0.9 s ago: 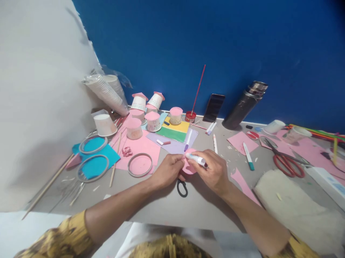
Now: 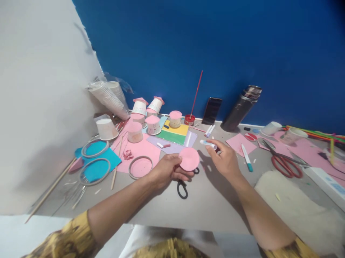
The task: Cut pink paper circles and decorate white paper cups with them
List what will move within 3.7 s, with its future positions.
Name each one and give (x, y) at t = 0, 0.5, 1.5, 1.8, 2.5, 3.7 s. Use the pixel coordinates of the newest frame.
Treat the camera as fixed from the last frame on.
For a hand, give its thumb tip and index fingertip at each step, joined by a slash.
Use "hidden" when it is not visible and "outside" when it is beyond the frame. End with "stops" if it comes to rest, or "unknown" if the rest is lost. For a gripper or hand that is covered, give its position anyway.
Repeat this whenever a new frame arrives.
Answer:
pink paper circle cone: (189, 159) (172, 145) (66, 149) (84, 186) (70, 196) (174, 140)
white and blue glue tube: (209, 145) (201, 155) hidden hidden (190, 164) hidden
plain white paper cup: (106, 128) (106, 128) (106, 128) (106, 128) (105, 132) (186, 155)
left hand: (185, 159)/(190, 161) (167, 139)/(173, 141) (18, 145)/(61, 131) (45, 185)/(83, 165) (40, 197)/(74, 174) (165, 126)/(177, 129)
right hand: (207, 146)/(206, 143) (207, 157)/(205, 155) (147, 141)/(148, 137) (153, 143)/(155, 145) (87, 128)/(99, 113) (183, 161)/(191, 146)

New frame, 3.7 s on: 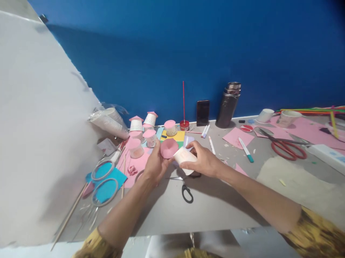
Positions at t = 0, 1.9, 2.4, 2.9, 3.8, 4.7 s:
pink paper circle cone: (169, 148) (178, 147) (176, 152) (178, 152) (171, 154) (171, 157)
plain white paper cup: (185, 160) (183, 159) (181, 165) (182, 165) (194, 145) (153, 140)
left hand: (158, 137)/(170, 137) (168, 148)/(182, 144) (165, 145)/(180, 143) (166, 146)/(184, 148) (168, 147)/(169, 148) (155, 141)/(157, 140)
right hand: (180, 166)/(187, 150) (184, 149)/(181, 155) (182, 154)/(176, 160) (183, 154)/(176, 160) (196, 139)/(189, 141) (180, 153)/(182, 152)

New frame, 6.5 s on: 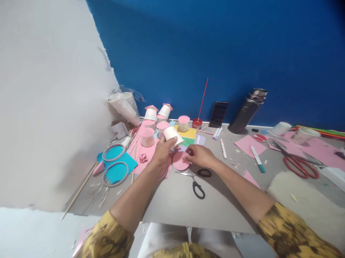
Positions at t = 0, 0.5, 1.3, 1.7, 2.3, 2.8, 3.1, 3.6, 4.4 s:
pink paper circle cone: (181, 161) (196, 151) (209, 147) stops
white and blue glue tube: hidden hidden (216, 152) (222, 140) (218, 144) (220, 142) (215, 145) (221, 143) (220, 144)
plain white paper cup: (173, 136) (171, 134) (183, 144) (191, 152) (195, 156) (199, 161) (202, 165) stops
left hand: (178, 138)/(175, 136) (176, 136)/(173, 133) (186, 148)/(186, 138) (198, 159)/(194, 147) (197, 166)/(200, 149) (200, 172)/(205, 155) (201, 175)/(210, 161) (202, 175)/(210, 159) (202, 174)/(205, 159)
right hand: (185, 158)/(188, 155) (198, 148)/(202, 150) (219, 155)/(222, 155) (227, 134)/(226, 137) (218, 143)/(219, 143) (217, 144)/(218, 142) (213, 146)/(214, 146) (219, 145)/(218, 144) (217, 142)/(218, 144)

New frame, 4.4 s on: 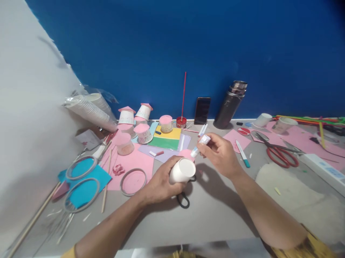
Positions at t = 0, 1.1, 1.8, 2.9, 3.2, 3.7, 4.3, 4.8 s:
white and blue glue tube: (201, 146) (194, 157) (191, 160) (194, 156) (194, 151) (197, 153) (203, 154) (201, 155)
plain white paper cup: (182, 171) (178, 166) (182, 173) (181, 171) (183, 172) (183, 173) (183, 171) (179, 166)
left hand: (184, 183)/(188, 163) (181, 176)/(183, 157) (183, 184)/(188, 166) (186, 185)/(190, 164) (185, 186)/(190, 165) (183, 185)/(190, 166) (178, 182)/(189, 165) (178, 176)/(184, 160)
right hand: (197, 145)/(199, 146) (191, 159)/(192, 156) (190, 163)/(187, 158) (195, 159)/(192, 153) (196, 154)/(193, 149) (199, 154)/(195, 150) (203, 154)/(199, 151) (203, 157)/(199, 155)

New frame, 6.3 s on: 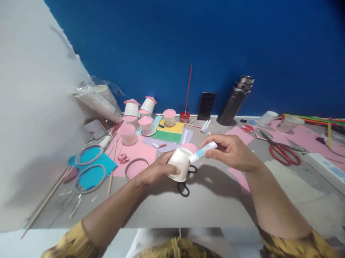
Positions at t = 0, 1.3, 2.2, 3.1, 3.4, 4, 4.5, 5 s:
white and blue glue tube: (203, 151) (203, 154) (206, 146) (200, 150) (198, 145) (205, 137) (198, 136) (197, 140)
plain white paper cup: (180, 165) (181, 172) (181, 165) (180, 157) (183, 159) (166, 145) stops
left hand: (180, 173)/(190, 158) (181, 182)/(193, 167) (184, 178)/(191, 158) (183, 165)/(185, 149) (181, 168)/(187, 152) (175, 149)/(169, 140) stops
right hand: (204, 150)/(202, 148) (204, 155)/(200, 153) (208, 147)/(203, 146) (202, 150)/(197, 149) (199, 148)/(194, 147) (209, 139)/(206, 136) (203, 135)/(202, 136) (203, 145)/(197, 140)

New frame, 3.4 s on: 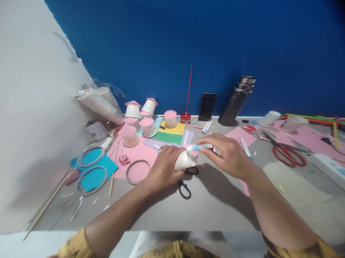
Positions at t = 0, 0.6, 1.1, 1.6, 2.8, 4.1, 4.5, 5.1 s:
pink paper circle cone: (192, 150) (192, 150) (192, 150) (192, 150) (188, 150) (188, 152) (188, 151) (173, 136)
white and blue glue tube: (200, 147) (206, 139) (200, 137) (199, 141) (199, 137) stops
plain white paper cup: (184, 161) (167, 146) (169, 147) (169, 148) (178, 156) (181, 160) (181, 160) (174, 146)
left hand: (183, 169)/(189, 153) (176, 150)/(171, 141) (176, 150)/(171, 141) (177, 151)/(172, 143) (186, 163)/(179, 140) (190, 165)/(187, 153) (189, 162)/(186, 154) (171, 143)/(177, 142)
right hand: (201, 149)/(196, 148) (211, 140)/(208, 137) (204, 136)/(204, 137) (205, 146)/(199, 141) (191, 144)/(192, 142) (189, 143)/(180, 142) (192, 140)/(182, 139) (181, 156)/(182, 147)

